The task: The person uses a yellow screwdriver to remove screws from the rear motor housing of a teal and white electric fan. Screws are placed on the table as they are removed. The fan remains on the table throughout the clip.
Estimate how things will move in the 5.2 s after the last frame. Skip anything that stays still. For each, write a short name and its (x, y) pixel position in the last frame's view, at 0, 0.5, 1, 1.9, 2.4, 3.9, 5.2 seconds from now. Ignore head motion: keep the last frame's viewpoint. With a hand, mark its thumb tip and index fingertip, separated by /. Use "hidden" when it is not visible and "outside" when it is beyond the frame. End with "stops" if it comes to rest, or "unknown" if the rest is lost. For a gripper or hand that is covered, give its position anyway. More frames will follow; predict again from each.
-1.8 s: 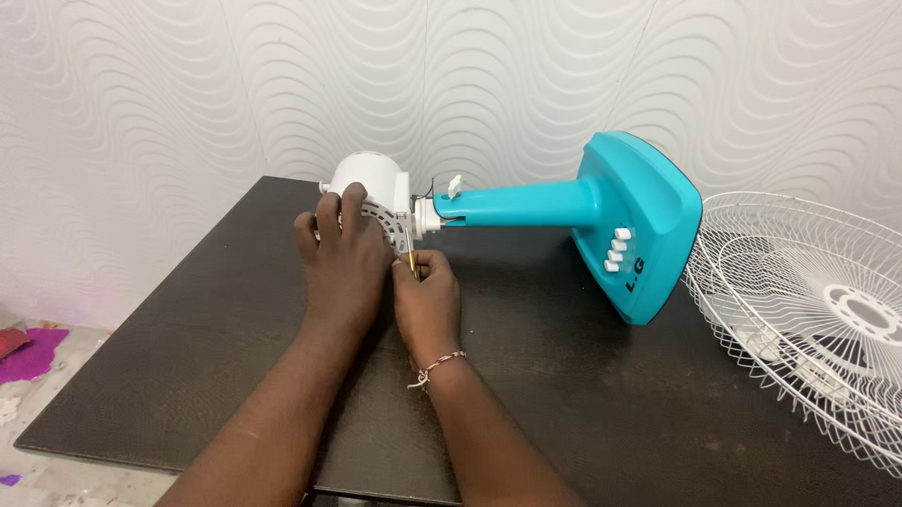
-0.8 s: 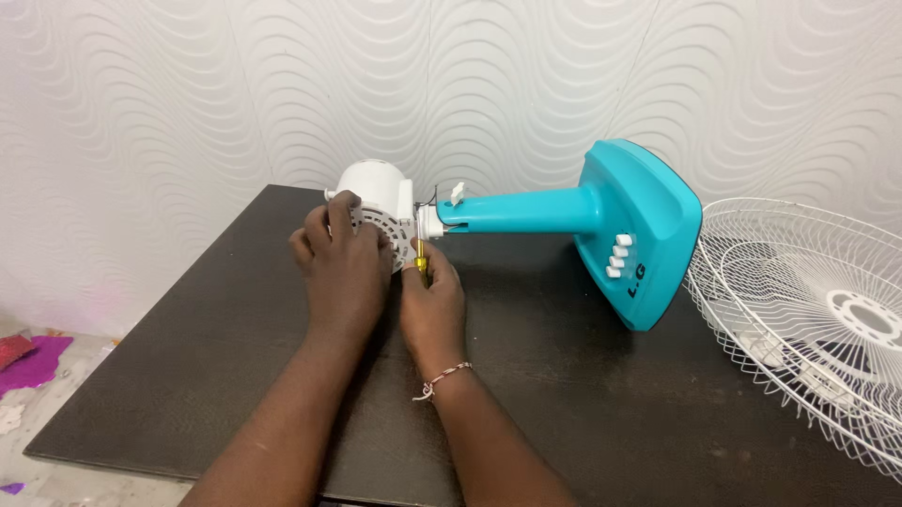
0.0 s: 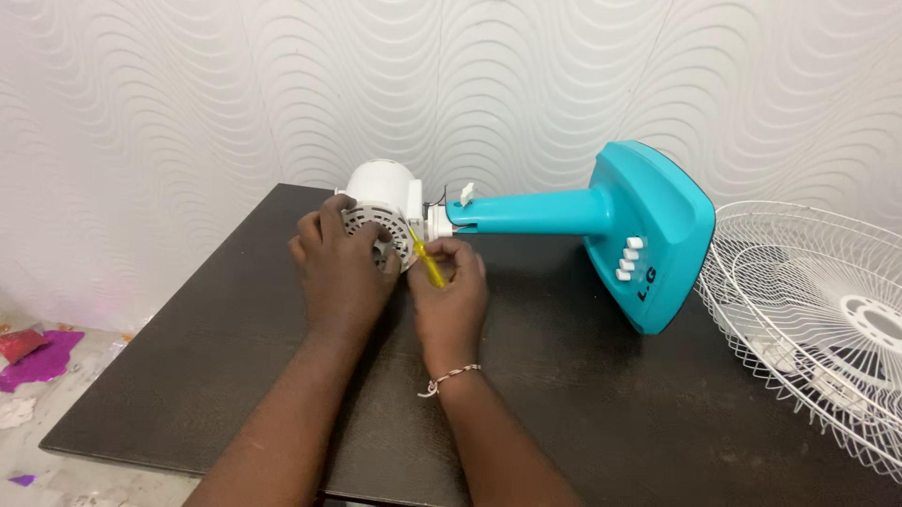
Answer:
yellow screwdriver: (424, 256) (442, 240) (429, 242) (434, 244) (441, 244) (456, 254) (458, 255)
right hand: (413, 254)/(429, 242) (437, 247)/(451, 239) (430, 236)/(428, 235) (447, 236)/(447, 232) (454, 236)/(456, 229) (479, 241)/(477, 240) (478, 242)/(475, 240)

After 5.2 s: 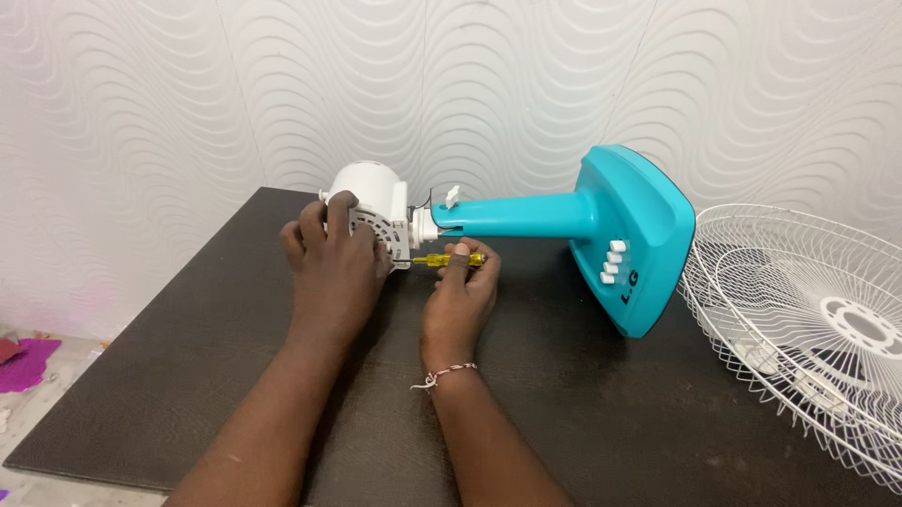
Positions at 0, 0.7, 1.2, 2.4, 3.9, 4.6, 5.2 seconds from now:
yellow screwdriver: (440, 259) (438, 259) (436, 260) (437, 258) (437, 265) (434, 265) (421, 264)
left hand: (381, 252)/(361, 245) (381, 251)/(364, 250) (377, 247)/(357, 244) (377, 248)/(357, 243) (349, 288)/(334, 274) (300, 310)/(291, 307) (349, 230)/(340, 195)
right hand: (460, 245)/(457, 244) (458, 246)/(456, 242) (457, 245)/(452, 243) (457, 244)/(455, 243) (459, 249)/(455, 247) (458, 251)/(452, 252) (434, 266)/(428, 249)

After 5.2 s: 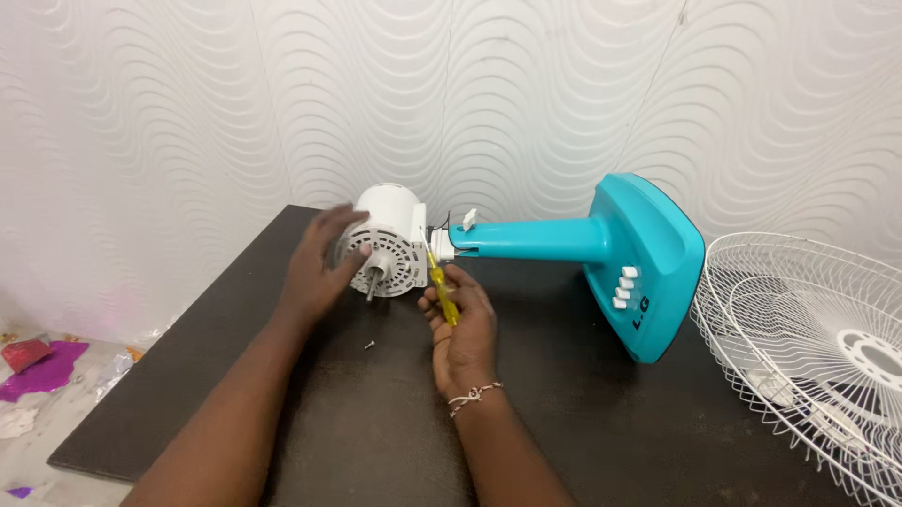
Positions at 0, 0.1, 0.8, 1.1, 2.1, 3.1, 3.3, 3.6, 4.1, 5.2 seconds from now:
yellow screwdriver: (438, 280) (432, 278) (393, 277) (378, 273) (387, 270) (386, 267) (389, 269) (389, 267) (382, 256) (345, 280)
left hand: (372, 246)/(365, 213) (367, 255)/(362, 213) (375, 274)/(360, 210) (376, 273)/(361, 202) (378, 279)/(383, 213) (387, 272)/(380, 212) (383, 278)/(382, 212) (377, 280)/(381, 212) (381, 277)/(381, 215) (387, 267)/(386, 214)
right hand: (451, 284)/(446, 267) (443, 283)/(432, 268) (399, 287)/(393, 282) (386, 287)/(377, 281) (391, 284)/(385, 277) (384, 269)/(375, 267) (377, 281)/(393, 274) (392, 279)/(417, 269) (377, 264)/(374, 236) (341, 316)/(316, 289)

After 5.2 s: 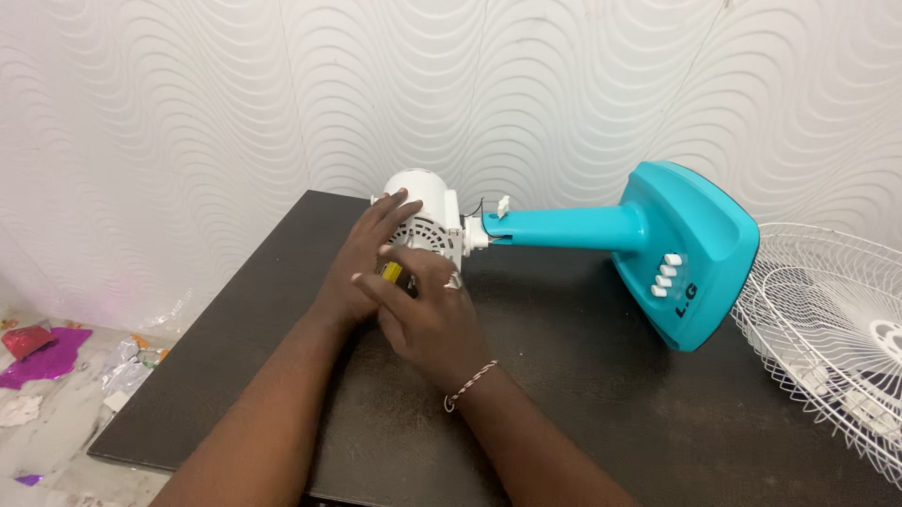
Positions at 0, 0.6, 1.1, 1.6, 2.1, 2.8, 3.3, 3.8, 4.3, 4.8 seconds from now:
yellow screwdriver: (392, 270) (404, 269) (407, 273) (406, 269) (406, 252) (407, 254) (399, 267) (405, 254) (404, 262) (405, 267)
left hand: (424, 257)/(423, 203) (427, 280)/(420, 202) (424, 277)/(419, 202) (422, 265)/(419, 204) (429, 264)/(419, 204) (426, 274)/(420, 202) (426, 271)/(420, 204) (425, 256)/(421, 201) (428, 278)/(419, 203) (425, 265)/(421, 202)
right hand: (387, 306)/(365, 280) (403, 306)/(389, 280) (395, 293)/(405, 262) (408, 290)/(381, 270) (398, 286)/(378, 271) (396, 291)/(387, 275) (386, 313)/(378, 289) (399, 283)/(378, 272) (397, 298)/(380, 284) (396, 297)/(384, 274)

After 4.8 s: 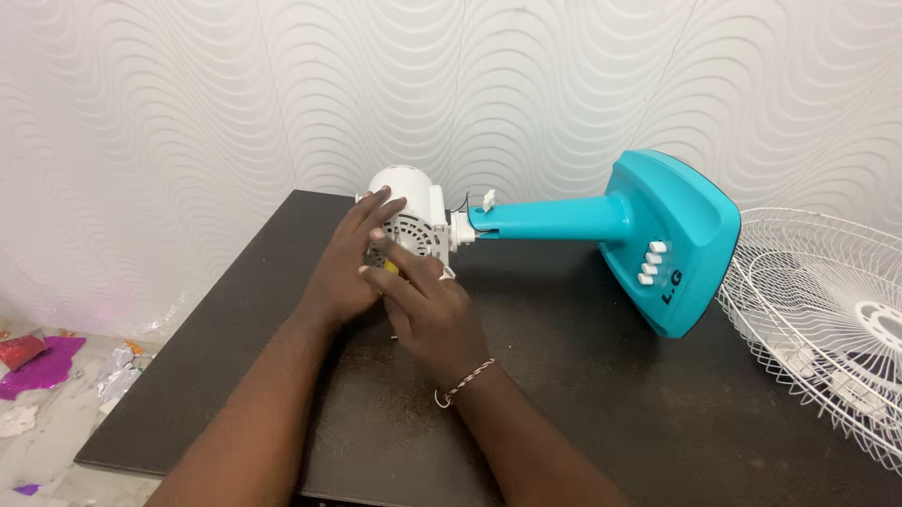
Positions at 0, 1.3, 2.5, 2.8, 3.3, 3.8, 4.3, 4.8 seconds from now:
yellow screwdriver: (390, 263) (404, 272) (446, 240) (446, 242) (447, 244) (444, 243) (440, 240) (426, 236)
left hand: (412, 261)/(405, 198) (396, 284)/(404, 199) (399, 244)/(396, 215) (405, 248)/(396, 232) (400, 245)/(384, 238) (401, 239)/(388, 231) (398, 247)/(384, 235) (391, 244)/(378, 235)
right hand: (383, 294)/(369, 272) (395, 282)/(391, 247) (445, 252)/(450, 223) (446, 250)/(448, 227) (447, 250)/(449, 229) (446, 252)/(448, 229) (445, 248)/(447, 227) (432, 247)/(433, 226)

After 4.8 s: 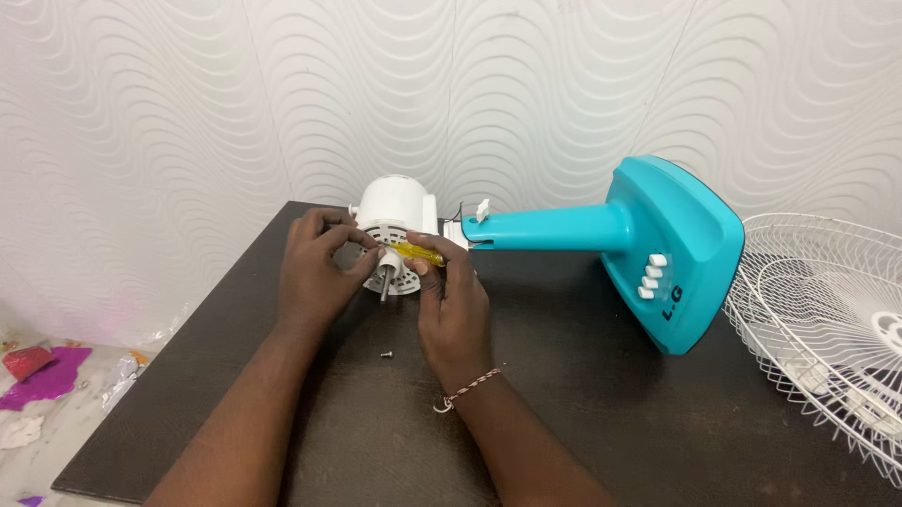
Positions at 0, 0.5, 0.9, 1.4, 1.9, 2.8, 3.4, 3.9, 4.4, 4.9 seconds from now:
yellow screwdriver: (410, 251) (413, 252) (410, 252) (412, 241) (392, 226) (411, 209) (433, 227) (425, 232) (428, 235) (432, 235)
right hand: (416, 262)/(418, 240) (417, 264)/(419, 239) (413, 263)/(416, 233) (413, 246)/(427, 218) (400, 245)/(388, 174) (406, 201)/(415, 155) (438, 225)/(455, 194) (427, 235)/(440, 205) (427, 237)/(441, 216) (432, 236)/(448, 213)

